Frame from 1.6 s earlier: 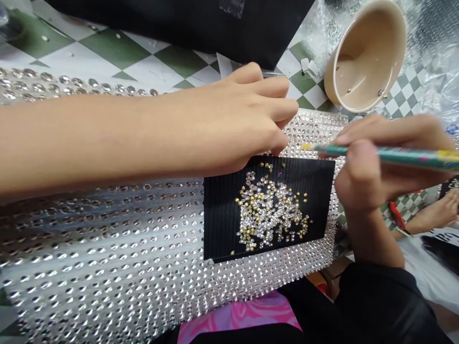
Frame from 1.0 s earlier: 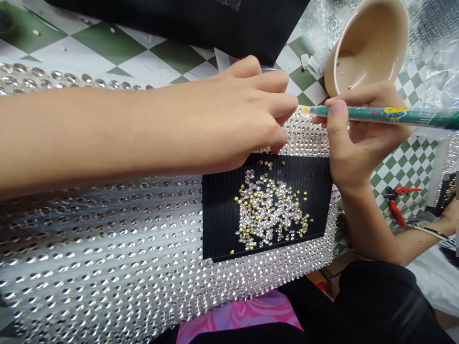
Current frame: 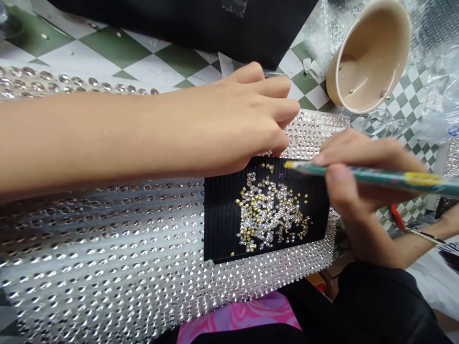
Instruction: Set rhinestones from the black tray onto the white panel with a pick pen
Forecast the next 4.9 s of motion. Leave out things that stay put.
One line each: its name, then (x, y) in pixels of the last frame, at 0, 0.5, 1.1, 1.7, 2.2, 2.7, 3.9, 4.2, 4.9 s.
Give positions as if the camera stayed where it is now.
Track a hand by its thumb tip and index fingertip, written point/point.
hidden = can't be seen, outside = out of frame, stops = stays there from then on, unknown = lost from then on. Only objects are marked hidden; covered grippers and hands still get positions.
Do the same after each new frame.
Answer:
green pick pen with yellow tip: (394, 179) (400, 147) (371, 203) (414, 123) (402, 122) (409, 129) (420, 189) (415, 203) (441, 192)
right hand: (322, 159)/(316, 168) (340, 122)/(332, 125) (291, 191)/(288, 204) (367, 101)/(352, 111) (344, 104)/(332, 119) (357, 105)/(342, 115) (387, 164)/(382, 157) (382, 174)/(381, 167) (415, 178)/(372, 166)

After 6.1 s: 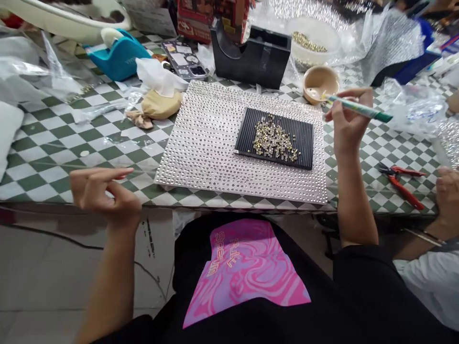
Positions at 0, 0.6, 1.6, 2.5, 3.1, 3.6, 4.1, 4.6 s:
green pick pen with yellow tip: (359, 108) (355, 107) (312, 96) (306, 95) (315, 94) (305, 104) (304, 107) (312, 98)
left hand: (126, 175)/(119, 170) (113, 151)/(126, 166) (265, 90)/(274, 106) (260, 96)/(261, 111) (262, 98)/(258, 114) (265, 101)/(261, 117) (264, 105)/(259, 120) (263, 104)/(260, 121)
right hand: (331, 100)/(337, 99) (329, 101)/(325, 106) (290, 107)/(286, 98) (294, 104)/(289, 100) (300, 98)/(296, 97) (290, 118)/(284, 108) (287, 119)/(280, 113) (301, 104)/(293, 102)

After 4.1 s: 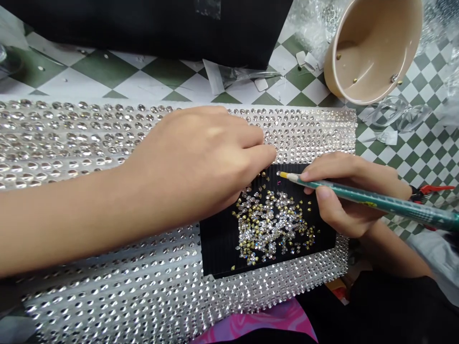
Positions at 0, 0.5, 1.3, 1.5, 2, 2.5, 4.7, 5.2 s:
green pick pen with yellow tip: (373, 201) (397, 173) (403, 136) (404, 136) (403, 136) (382, 206) (382, 208) (364, 217)
left hand: (256, 157)/(244, 164) (255, 158)/(247, 165) (250, 156)/(245, 166) (246, 158)/(244, 166) (248, 154)/(245, 166) (249, 158)/(243, 167) (249, 161)/(245, 171) (249, 163)/(245, 171)
right hand: (311, 186)/(300, 190) (347, 155)/(330, 153) (353, 119)/(343, 120) (355, 118)/(344, 120) (352, 116)/(342, 119) (314, 190)/(300, 191) (309, 194)/(300, 192) (294, 195)/(278, 203)

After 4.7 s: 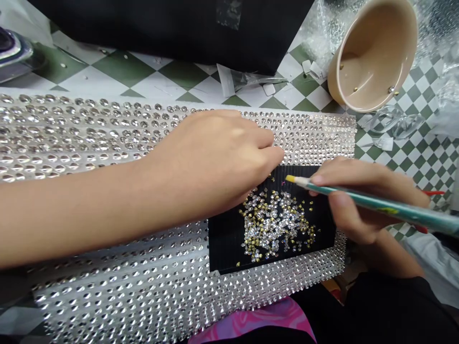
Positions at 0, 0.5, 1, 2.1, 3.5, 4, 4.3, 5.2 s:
green pick pen with yellow tip: (380, 205) (364, 213) (364, 213) (374, 206) (398, 167) (393, 142) (388, 195) (349, 212)
left hand: (258, 160)/(251, 170) (258, 162)/(251, 170) (258, 161)/(253, 170) (259, 160)/(252, 170) (257, 156)/(251, 166) (256, 155)/(250, 168) (255, 155)/(251, 168) (246, 153)/(251, 166)
right hand: (313, 193)/(305, 190) (298, 193)/(284, 200) (303, 192)/(291, 197) (307, 190)/(295, 189) (348, 148)/(338, 142) (349, 117)/(340, 120) (325, 171)/(317, 168) (287, 196)/(276, 194)

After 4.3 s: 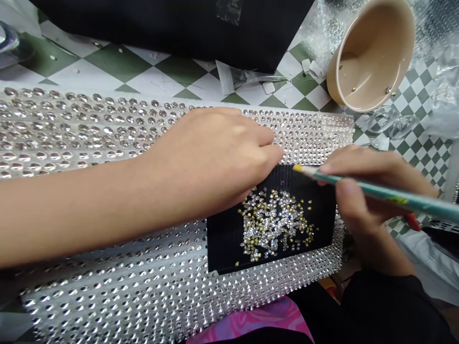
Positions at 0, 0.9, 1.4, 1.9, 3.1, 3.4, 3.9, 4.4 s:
green pick pen with yellow tip: (387, 194) (348, 211) (350, 210) hidden (400, 142) (400, 142) (400, 145) (379, 224)
left hand: (254, 154)/(250, 167) (245, 152)/(250, 165) (243, 152)/(251, 165) (248, 153)/(251, 166) (249, 153)/(249, 168) (249, 152)/(248, 167) (251, 149)/(250, 167) (251, 153)/(250, 167)
right hand: (324, 170)/(317, 167) (286, 195)/(276, 193) (289, 191)/(277, 192) unknown

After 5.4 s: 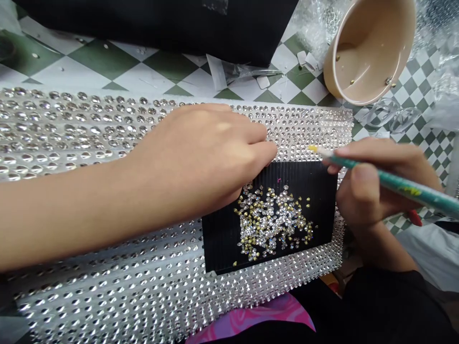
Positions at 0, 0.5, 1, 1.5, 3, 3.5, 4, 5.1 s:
green pick pen with yellow tip: (394, 183) (392, 136) (393, 138) hidden (396, 141) hidden hidden (369, 226)
left hand: (246, 147)/(246, 165) (246, 152)/(248, 166) (245, 157)/(247, 166) (244, 158)/(241, 170) (243, 155)/(244, 167) (245, 158)/(244, 166) stops
right hand: (341, 161)/(327, 151) (351, 118)/(345, 105) (351, 117)/(343, 108) unknown

